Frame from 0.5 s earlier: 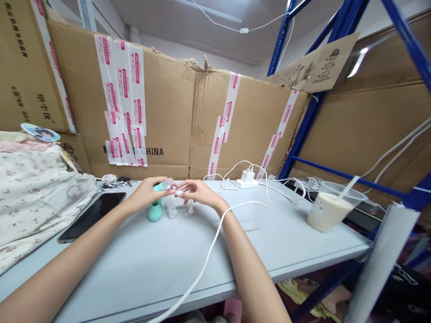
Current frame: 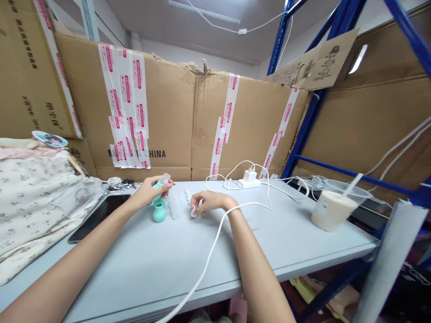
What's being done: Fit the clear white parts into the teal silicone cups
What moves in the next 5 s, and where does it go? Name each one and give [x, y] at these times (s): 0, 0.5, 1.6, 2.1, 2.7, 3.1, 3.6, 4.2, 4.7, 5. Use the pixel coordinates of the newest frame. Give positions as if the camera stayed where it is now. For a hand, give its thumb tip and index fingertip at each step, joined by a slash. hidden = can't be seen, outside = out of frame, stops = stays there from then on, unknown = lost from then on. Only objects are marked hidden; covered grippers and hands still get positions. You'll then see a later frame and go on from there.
teal silicone cup: [157, 188] [157, 187] [162, 200] [158, 198] [146, 187] [149, 187] [168, 188] [147, 180] [140, 207] [141, 207]
clear plastic tube connector: [165, 179] [164, 178] [172, 191] [170, 189] [156, 175] [161, 176] [178, 182] [187, 179] [173, 221] [173, 221]
left hand: [174, 185]/[173, 184] [173, 185]/[171, 185] [175, 183]/[174, 196] [172, 180]/[169, 192] [156, 172]/[157, 181] [161, 172]/[162, 181] [174, 190]/[178, 176] [157, 183]/[156, 182] [145, 208]/[147, 203] [145, 209]/[147, 203]
right hand: [195, 217]/[194, 211] [199, 220]/[198, 213] [178, 190]/[177, 192] [196, 171]/[195, 174] [186, 203]/[186, 204] [187, 198]/[186, 199] [176, 185]/[176, 179] [185, 181]/[189, 170] [172, 228]/[172, 216] [170, 230]/[170, 214]

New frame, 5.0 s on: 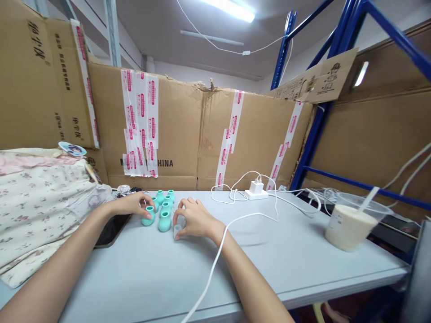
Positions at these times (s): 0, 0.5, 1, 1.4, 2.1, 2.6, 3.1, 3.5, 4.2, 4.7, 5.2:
small white nozzle tip: [200, 229] [200, 229] [200, 229] [197, 224] [179, 192] [174, 192] [178, 197] [180, 197] [177, 191] [177, 198] [180, 196]
left hand: [151, 217]/[154, 211] [148, 200]/[150, 195] [145, 183]/[141, 193] [149, 184]/[144, 193] [184, 199]/[179, 183] [178, 198]/[181, 184] [181, 202]/[178, 194] [185, 203]/[181, 194] [179, 198]/[180, 189] [179, 202]/[180, 197] [179, 198]/[185, 195]
right hand: [175, 240]/[176, 224] [183, 206]/[200, 194] [201, 232]/[200, 220] [195, 222]/[198, 218] [183, 200]/[185, 197] [191, 220]/[191, 217] [181, 208]/[181, 206] [183, 198]/[180, 199] [187, 215]/[186, 213] [185, 194]/[186, 196] [182, 197]/[186, 196]

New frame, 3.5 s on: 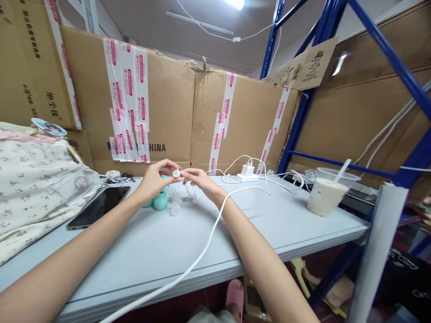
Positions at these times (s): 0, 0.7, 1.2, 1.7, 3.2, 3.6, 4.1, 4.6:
left hand: [183, 178]/[177, 171] [175, 176]/[175, 168] [175, 179]/[175, 176] [176, 174]/[181, 172] [174, 173]/[187, 162] [177, 173]/[183, 159] [179, 174]/[179, 171] [178, 175]/[183, 174]
right hand: [180, 173]/[177, 176] [183, 194]/[182, 193] [181, 171]/[182, 174] [179, 172]/[182, 173] [186, 169]/[183, 170] [183, 174]/[178, 168] [186, 174]/[182, 169] [187, 174]/[185, 173]

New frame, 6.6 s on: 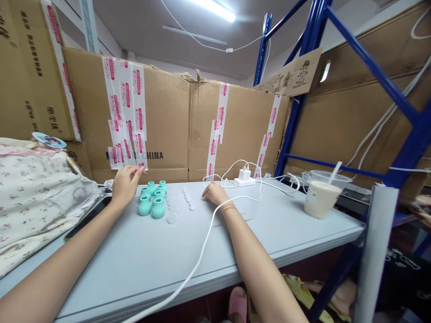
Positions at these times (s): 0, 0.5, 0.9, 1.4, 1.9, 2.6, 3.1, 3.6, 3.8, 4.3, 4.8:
clear plastic tube connector: [172, 216] [172, 216] [170, 217] [177, 186] [162, 177] [168, 183] [171, 184] [169, 183] [167, 181] [169, 180] [170, 184]
small white nozzle tip: [145, 169] [142, 171] [146, 172] [172, 187] hidden hidden hidden hidden hidden hidden hidden
left hand: [144, 169]/[145, 174] [143, 172]/[142, 180] [148, 172]/[145, 180] [174, 191]/[174, 190] [164, 178]/[164, 177] [169, 179]/[174, 181] [173, 180]/[177, 184] [172, 181]/[177, 183] [170, 180]/[177, 180] [169, 177]/[178, 179] [173, 180]/[179, 185]
right hand: [204, 199]/[203, 195] [191, 191]/[189, 182] [171, 216]/[166, 207] [176, 187]/[175, 183] [185, 206]/[186, 204] [174, 181]/[174, 180] [174, 181]/[174, 179] [177, 180]/[176, 176] [194, 175]/[191, 175] [205, 200]/[203, 197] [192, 185]/[192, 182]

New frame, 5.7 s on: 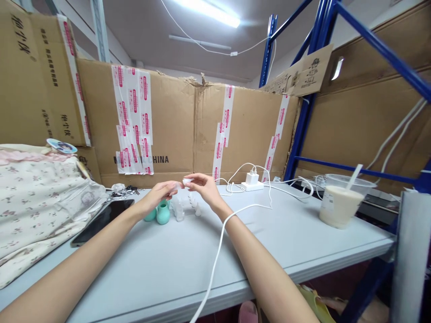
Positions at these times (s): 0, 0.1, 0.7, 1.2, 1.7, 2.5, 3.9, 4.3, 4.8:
teal silicone cup: [150, 215] [150, 215] hidden hidden hidden hidden [171, 191] [171, 190] [174, 189]
clear plastic tube connector: [177, 186] [177, 186] [176, 184] [180, 188] [184, 192] [179, 187] [187, 184] [182, 185] [183, 188]
small white nozzle tip: [187, 182] [186, 182] [185, 181] [184, 185] [187, 191] [187, 185] [193, 182] [189, 183] [188, 187]
left hand: [177, 184]/[181, 189] [177, 183]/[181, 189] [181, 184]/[178, 185] [182, 190]/[177, 191] [182, 197]/[178, 200] [182, 190]/[180, 179] [179, 189]/[177, 188] stops
right hand: [186, 184]/[185, 178] [185, 184]/[184, 178] [186, 178]/[187, 178] [183, 186]/[186, 184] [185, 195]/[191, 193] [187, 185]/[185, 183] [188, 182]/[190, 177] [183, 184]/[183, 180] [179, 188]/[180, 185]

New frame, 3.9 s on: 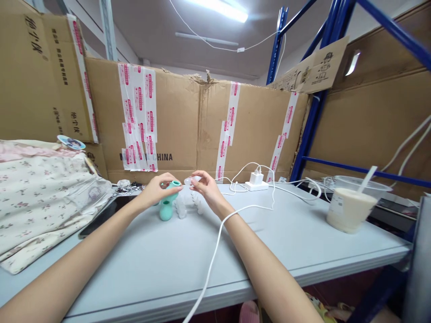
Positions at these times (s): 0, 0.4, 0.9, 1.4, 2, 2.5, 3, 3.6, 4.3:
teal silicone cup: [173, 188] [174, 188] [177, 187] [177, 190] [173, 187] [173, 192] [179, 192] [200, 182] [244, 187]
clear plastic tube connector: [189, 182] [185, 183] [186, 186] [185, 190] [184, 185] [184, 190] [184, 177] [204, 170] [244, 179]
small white nozzle tip: [195, 180] [191, 181] [191, 185] [191, 189] [192, 183] [191, 189] [187, 168] [207, 162] [243, 173]
left hand: [182, 187]/[179, 186] [186, 188]/[182, 187] [184, 189]/[180, 188] [184, 195]/[182, 189] [185, 190]/[181, 186] [186, 193]/[182, 189] [168, 172]/[180, 172] [141, 159]/[151, 162] [150, 166]/[156, 172]
right hand: [191, 181]/[193, 175] [186, 182]/[186, 179] [181, 186]/[183, 183] [180, 191]/[182, 186] [191, 186]/[188, 179] [190, 188]/[186, 183] [175, 191]/[174, 180] [195, 184]/[197, 177] [244, 188]/[245, 183]

